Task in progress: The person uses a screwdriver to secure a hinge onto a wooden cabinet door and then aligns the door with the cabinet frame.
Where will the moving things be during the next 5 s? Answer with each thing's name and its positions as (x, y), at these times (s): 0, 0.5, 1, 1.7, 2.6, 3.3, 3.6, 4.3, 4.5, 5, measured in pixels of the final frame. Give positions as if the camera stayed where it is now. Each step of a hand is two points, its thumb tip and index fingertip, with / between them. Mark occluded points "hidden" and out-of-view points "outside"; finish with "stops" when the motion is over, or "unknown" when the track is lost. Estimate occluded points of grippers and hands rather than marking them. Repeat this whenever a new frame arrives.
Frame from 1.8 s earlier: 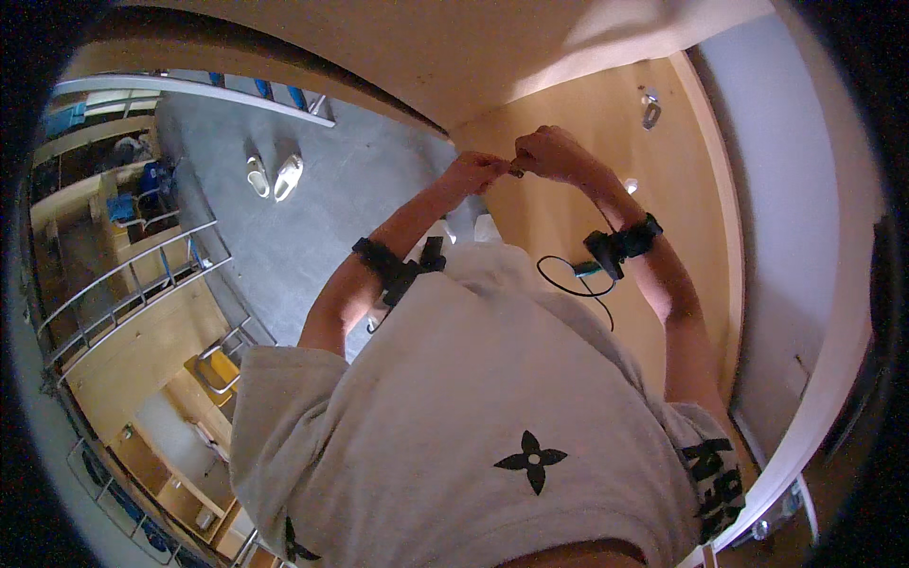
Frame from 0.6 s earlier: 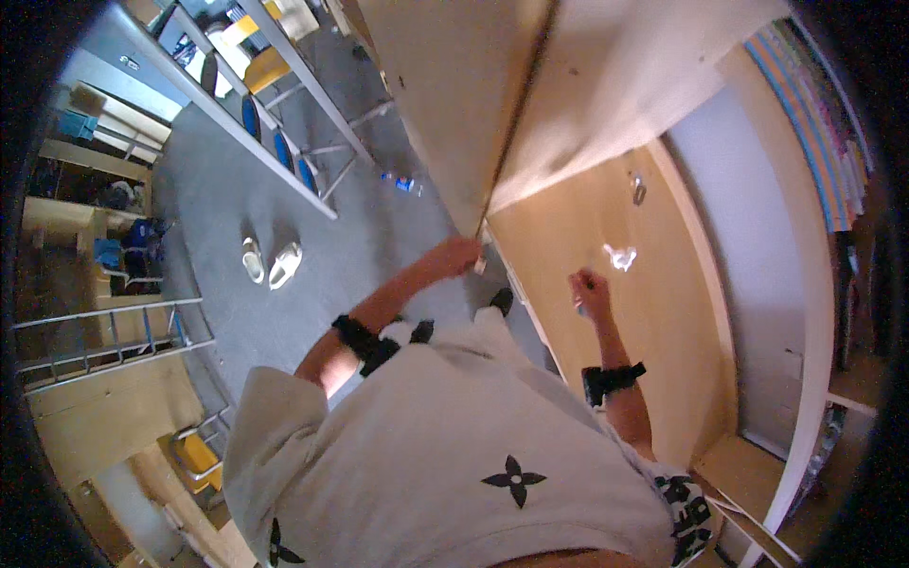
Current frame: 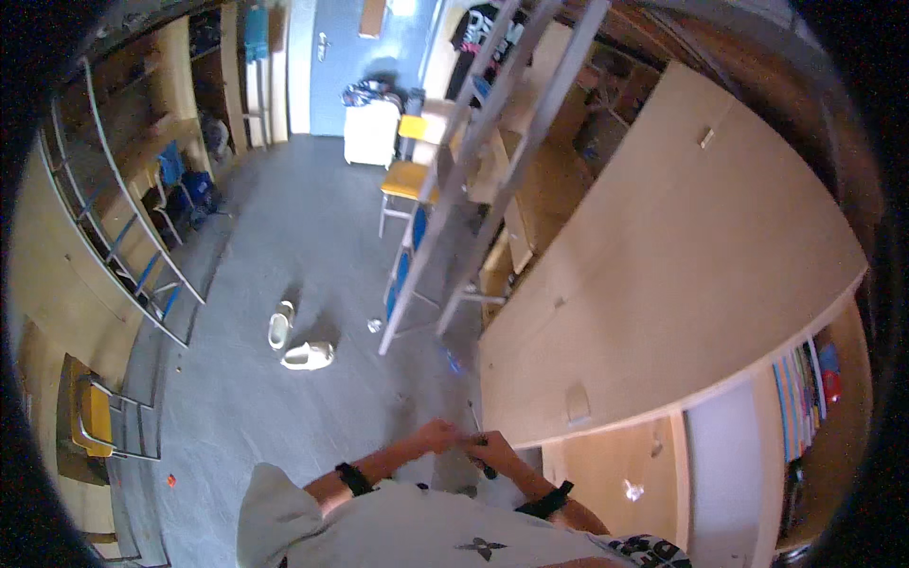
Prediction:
green-handled screwdriver: (481, 447) (507, 405) (516, 424) (527, 441) (539, 449) (539, 444) (537, 442) stops
small metal hinge plate: hidden hidden (560, 367) (596, 401) (596, 412) (589, 415) stops
left hand: (466, 432)/(460, 443) (488, 383)/(484, 394) (550, 368)/(551, 373) (586, 409)/(586, 414) (586, 415)/(580, 421) (580, 418)/(573, 422) stops
right hand: (465, 444)/(466, 448) (493, 396)/(493, 407) (516, 419)/(516, 412) (527, 437)/(536, 442) (533, 454)/(543, 448) (535, 449)/(544, 442) (530, 448)/(543, 440) (522, 448)/(537, 442) stops

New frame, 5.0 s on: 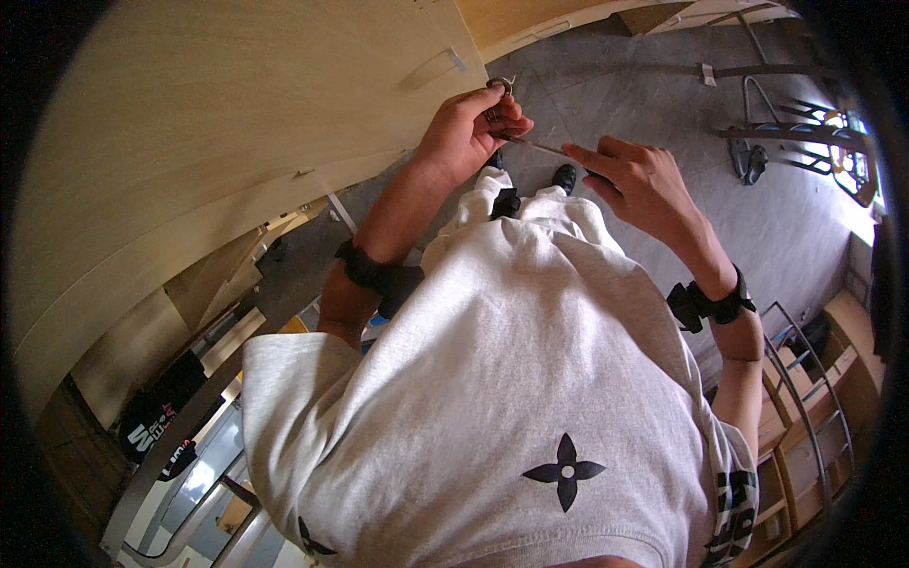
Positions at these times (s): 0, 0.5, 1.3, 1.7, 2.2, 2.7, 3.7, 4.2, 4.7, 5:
green-handled screwdriver: (574, 159) (587, 155) (549, 86) (542, 79) (524, 79) (521, 85) (531, 84) (532, 87) (515, 87) (522, 83)
small metal hinge plate: (500, 87) (473, 59) (430, 6) (440, 8) (436, 14) (444, 0) stops
left hand: (492, 89)/(504, 100) (473, 72)/(483, 78) (435, 16)/(432, 24) (435, 17)/(433, 17) (434, 23)/(436, 19) (451, 30)/(479, 32) (536, 93)/(554, 78) (548, 93)/(556, 94) (529, 93)/(548, 93) (523, 90)/(542, 89)
right hand: (591, 179)/(572, 151) (604, 178)/(586, 146) (553, 96)/(538, 64) (537, 80)/(520, 63) (518, 79)/(504, 58) (524, 63)/(499, 69) (562, 144)/(577, 116) (564, 150)/(578, 126) (553, 144)/(554, 117) (551, 138)/(561, 109)

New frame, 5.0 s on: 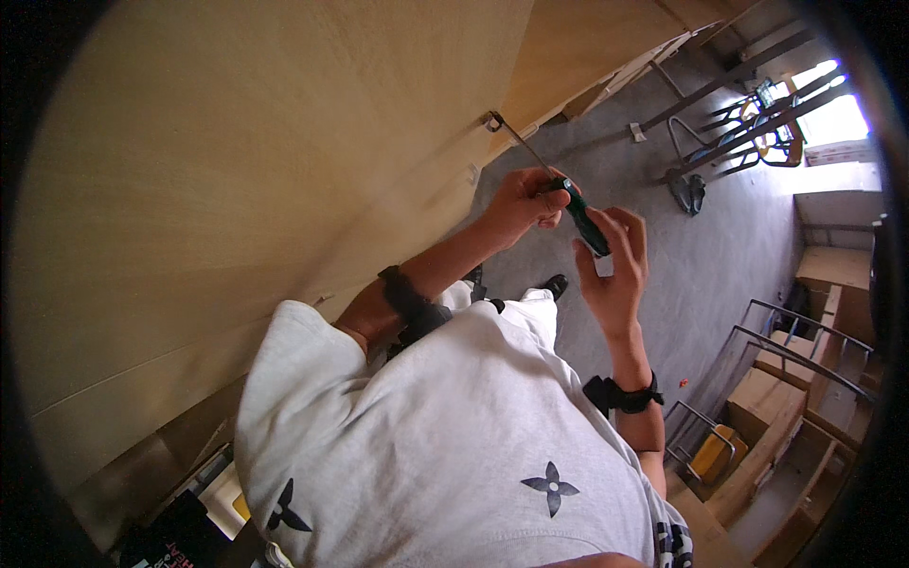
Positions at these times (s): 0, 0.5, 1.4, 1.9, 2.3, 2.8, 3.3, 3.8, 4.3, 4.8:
green-handled screwdriver: (564, 190) (557, 196) (569, 173) (564, 174) (568, 171) (563, 166) (569, 167) (562, 171) (557, 165) (553, 163)
left hand: (564, 196)/(572, 193) (560, 191)/(571, 186) (473, 123)/(504, 109) unknown
right hand: (598, 230)/(603, 206) (581, 245)/(596, 213) (595, 214)/(605, 190) (585, 220)/(601, 188) (603, 209)/(605, 184) (606, 205)/(596, 186) (605, 204)/(596, 187) (571, 207)/(576, 177) (564, 192)/(566, 158) (562, 185)/(557, 161)

